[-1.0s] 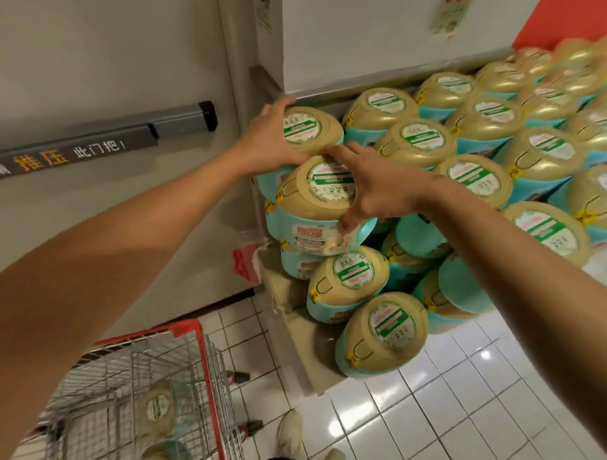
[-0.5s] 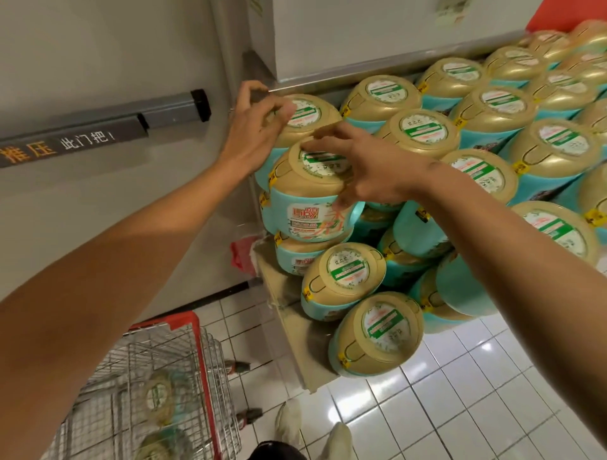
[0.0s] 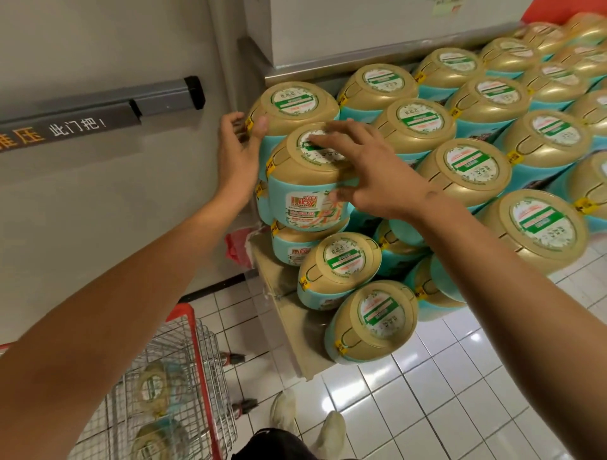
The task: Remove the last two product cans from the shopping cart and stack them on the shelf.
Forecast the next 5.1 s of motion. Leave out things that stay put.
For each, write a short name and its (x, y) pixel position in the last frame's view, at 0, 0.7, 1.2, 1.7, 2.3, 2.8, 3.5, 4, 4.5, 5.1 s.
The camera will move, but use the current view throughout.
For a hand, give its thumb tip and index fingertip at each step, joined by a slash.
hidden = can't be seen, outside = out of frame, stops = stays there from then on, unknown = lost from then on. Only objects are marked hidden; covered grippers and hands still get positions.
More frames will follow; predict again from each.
teal can with gold lid: (159, 443) (159, 443) (159, 443) (157, 445) (177, 432) (180, 435) (26, 432) (96, 292) (302, 219) (334, 212)
teal can with gold lid: (161, 387) (161, 387) (161, 387) (158, 391) (196, 375) (188, 381) (65, 353) (191, 288) (377, 303) (366, 292)
left hand: (262, 120)/(249, 122) (211, 305)/(219, 302) outside outside (157, 434)/(114, 456) (145, 453)/outside outside outside (318, 320)/(277, 183) (383, 258)/(361, 193)
right hand: (332, 198)/(315, 133) (324, 308)/(317, 295) outside outside/(64, 452) (161, 402)/(130, 402) (157, 411)/(121, 424) outside (4, 451)/outside (400, 437)/(355, 290) (439, 370)/(381, 259)

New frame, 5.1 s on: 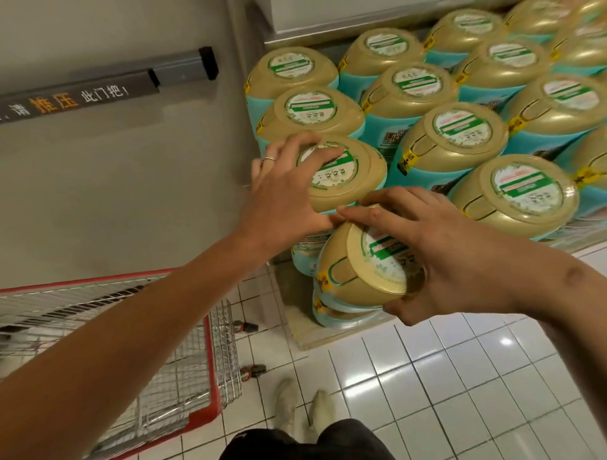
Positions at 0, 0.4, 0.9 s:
teal can with gold lid: (337, 185) (352, 179) (338, 187)
teal can with gold lid: (362, 266) (364, 256) (370, 253)
left hand: (350, 213)/(338, 152) (348, 165)/(349, 152) (280, 171)/(286, 157)
right hand: (383, 314)/(340, 209) (386, 297)/(360, 222) (389, 293)/(389, 230)

